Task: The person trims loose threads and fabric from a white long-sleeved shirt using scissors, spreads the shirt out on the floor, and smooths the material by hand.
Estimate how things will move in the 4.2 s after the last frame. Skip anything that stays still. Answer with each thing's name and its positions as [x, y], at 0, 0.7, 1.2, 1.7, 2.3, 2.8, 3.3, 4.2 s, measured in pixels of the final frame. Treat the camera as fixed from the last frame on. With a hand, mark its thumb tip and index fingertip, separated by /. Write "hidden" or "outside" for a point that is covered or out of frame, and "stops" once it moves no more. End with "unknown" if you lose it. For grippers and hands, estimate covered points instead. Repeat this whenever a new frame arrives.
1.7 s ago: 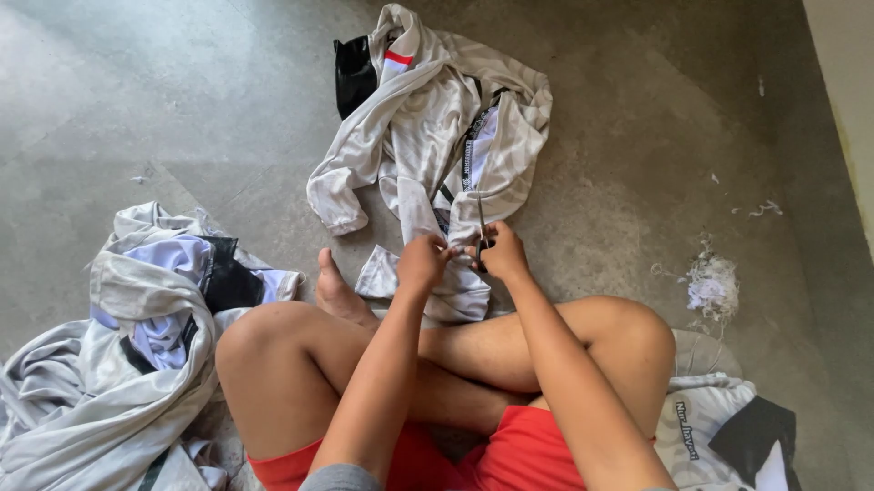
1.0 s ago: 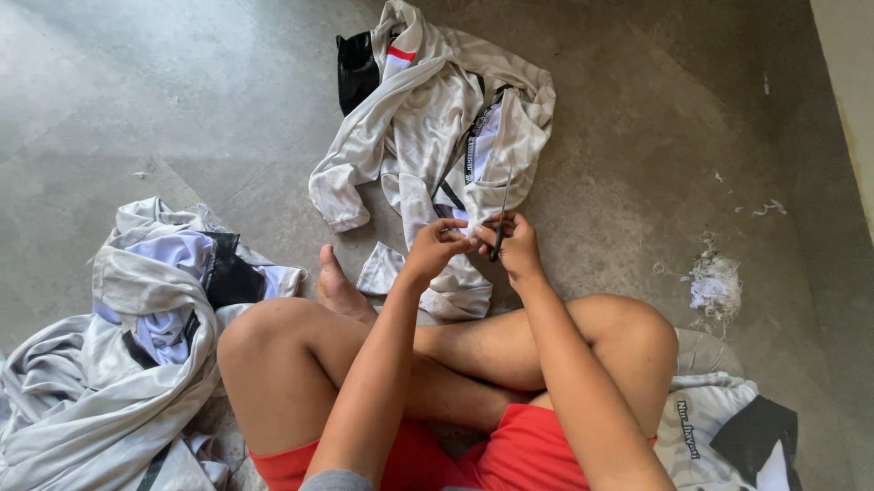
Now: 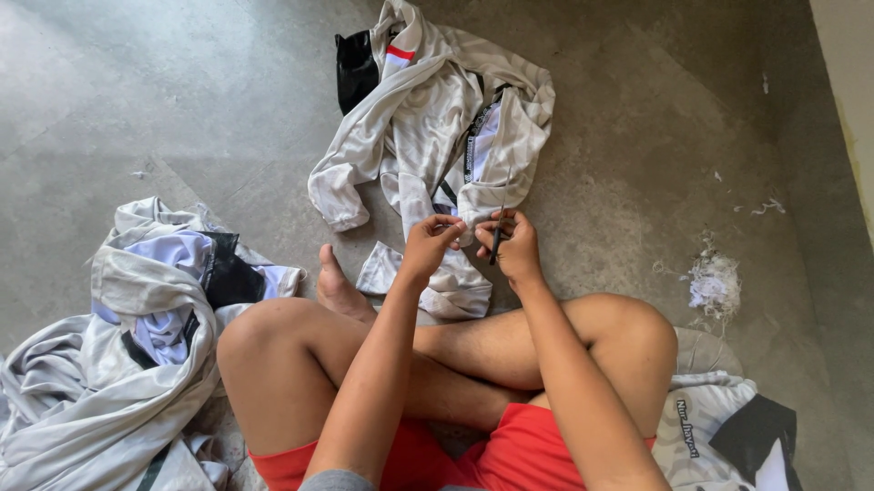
black-handled scissors: [497, 233] [492, 230] [501, 228] [493, 229] [496, 235] [493, 231] [491, 233] [481, 245]
left hand: [464, 225]/[460, 221] [462, 223]/[458, 217] [458, 230]/[468, 222] [463, 237]/[471, 224] [462, 235]/[461, 210] [475, 245]/[481, 227] [477, 241]/[476, 234] [444, 214]/[446, 212]
right hand: [478, 231]/[493, 217] [472, 232]/[488, 216] [484, 229]/[499, 217] [474, 235]/[488, 221] [482, 235]/[492, 222] [477, 232]/[487, 220] [475, 234]/[487, 220] [462, 253]/[466, 245]

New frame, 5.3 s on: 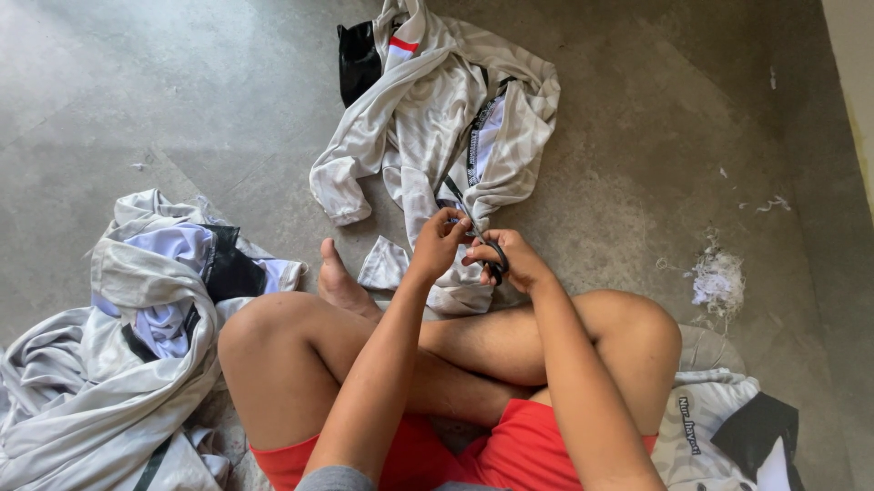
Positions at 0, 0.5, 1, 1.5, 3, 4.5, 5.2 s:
black-handled scissors: [482, 240] [515, 226] [513, 220] [506, 229] [505, 227] [483, 242] [475, 254]
left hand: [468, 220]/[469, 218] [470, 252]/[471, 260] [499, 272]/[493, 271] [475, 253]/[474, 252] [471, 243]/[481, 242] [466, 228]/[463, 230] [471, 233]/[473, 233]
right hand: [466, 252]/[472, 248] [493, 227]/[510, 219] [498, 230]/[508, 221] [493, 244]/[498, 232] [481, 229]/[496, 220] [477, 255]/[493, 228] [476, 240]/[468, 224]

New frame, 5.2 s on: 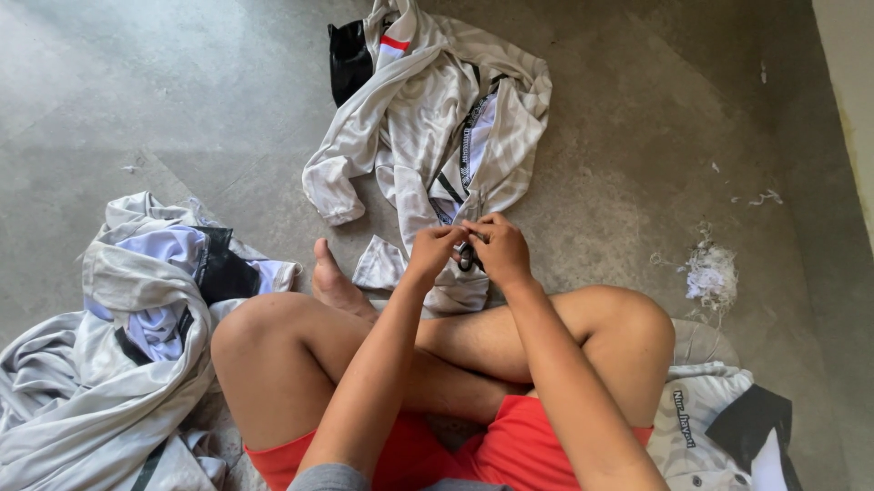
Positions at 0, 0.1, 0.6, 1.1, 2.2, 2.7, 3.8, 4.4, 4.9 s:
left hand: [465, 231]/[467, 231] [466, 233]/[472, 239] [463, 228]/[473, 240] [464, 225]/[477, 235] [460, 219]/[467, 226] [473, 232]/[473, 234] [458, 228]/[468, 236] [520, 211]/[528, 198] [690, 294]/[668, 271]
right hand: [470, 238]/[462, 222] [471, 238]/[463, 224] [467, 234]/[468, 230] [466, 232]/[463, 226] [469, 230]/[471, 229] [472, 230]/[471, 227] [466, 237]/[465, 227] [536, 195]/[531, 202] [758, 293]/[771, 268]

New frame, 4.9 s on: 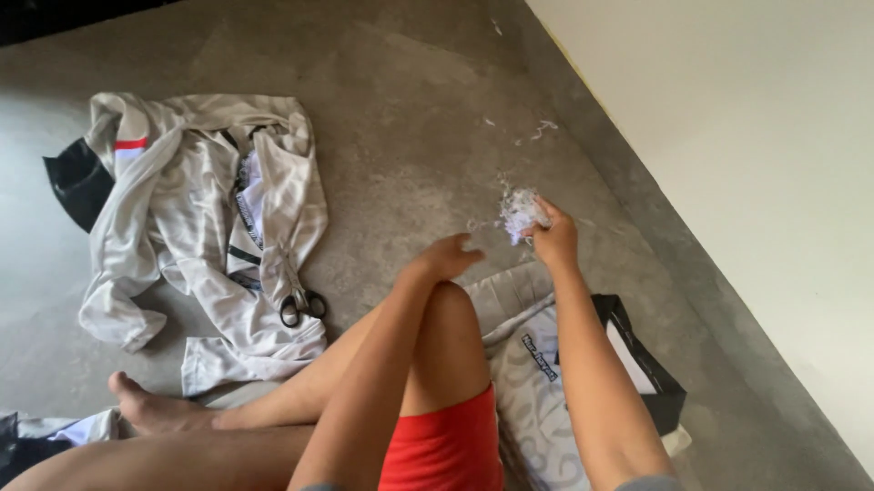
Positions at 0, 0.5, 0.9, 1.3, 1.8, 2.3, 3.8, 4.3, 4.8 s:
black-handled scissors: [298, 297] [298, 297] [298, 297] [296, 296] [318, 279] [348, 293] [330, 256] [348, 237] [325, 292]
left hand: [481, 253]/[467, 238] [349, 257]/[339, 245] [279, 289]/[269, 286] [249, 291]/[237, 278] [251, 266]/[261, 265] [233, 278]/[251, 266] [296, 297]/[305, 283] [316, 324]/[326, 321] [254, 269]/[261, 274]
right hand: [536, 224]/[538, 198] [385, 242]/[380, 227] [307, 321]/[313, 304] [282, 325]/[287, 301] [295, 310]/[313, 276] [328, 317]/[333, 294] [288, 269]/[310, 250] [312, 257]/[326, 242] [288, 317]/[291, 292]

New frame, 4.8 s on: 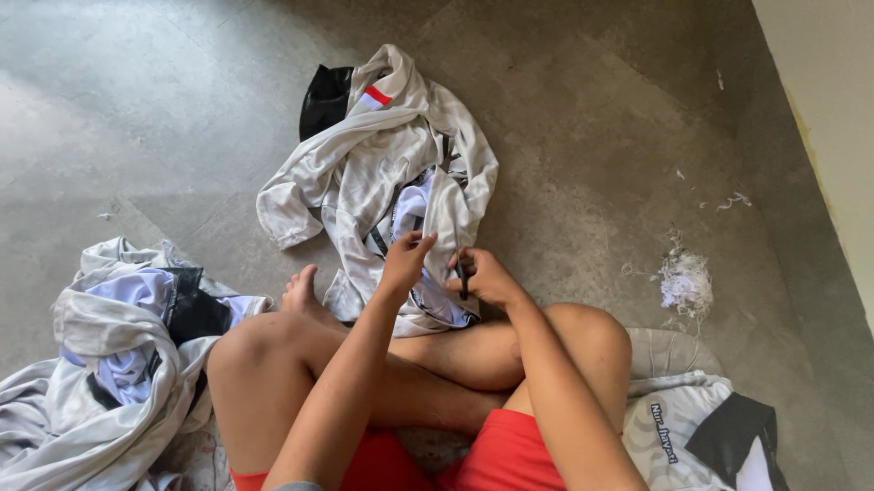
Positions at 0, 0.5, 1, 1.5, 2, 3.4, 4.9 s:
black-handled scissors: [463, 276] [454, 290] [482, 252] [463, 272] [485, 281] [473, 245] [556, 233]
left hand: [435, 234]/[430, 239] [417, 228]/[417, 232] [462, 282]/[468, 282] [431, 238]/[431, 239] [416, 225]/[389, 229] [399, 249]/[391, 247] [355, 219]/[362, 226]
right hand: [441, 288]/[448, 266] [440, 314]/[442, 290] [464, 251]/[479, 236] [445, 283]/[450, 262] [471, 296]/[474, 276] [459, 259]/[467, 239] [528, 231]/[554, 223]

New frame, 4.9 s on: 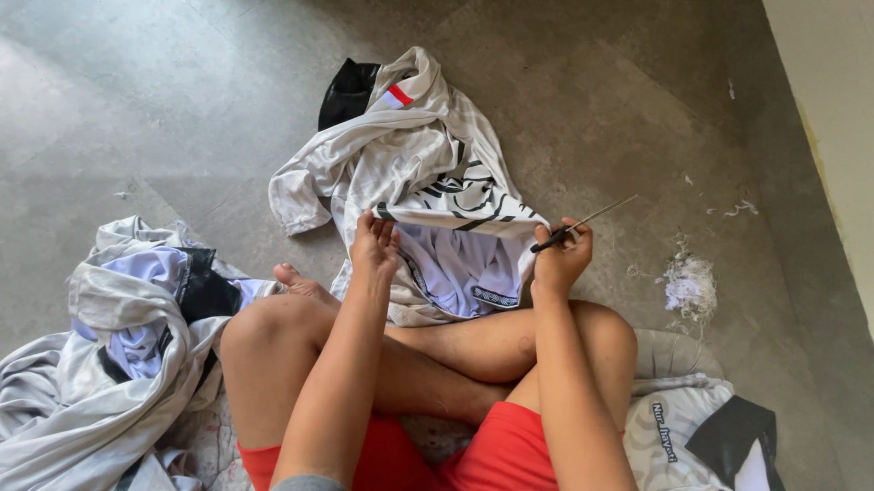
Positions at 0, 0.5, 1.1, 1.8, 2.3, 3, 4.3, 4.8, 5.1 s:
black-handled scissors: [567, 229] [477, 246] [548, 234] [466, 264] [457, 270] [485, 249] [476, 246] [483, 245] [472, 245]
left hand: [369, 208]/[375, 215] [458, 234]/[460, 238] [462, 258]/[423, 226] [406, 217]/[419, 231] [433, 247]/[435, 257] [432, 243]/[439, 250] [436, 256]/[439, 255] [420, 248]/[427, 252] [428, 242]/[435, 248]
right hand: [539, 226]/[565, 219] [459, 249]/[475, 230] [527, 222]/[554, 222] [452, 265]/[457, 252] [435, 277]/[447, 260] [454, 257]/[474, 248] [455, 249]/[471, 235] [462, 245]/[479, 237] [448, 251]/[465, 241]

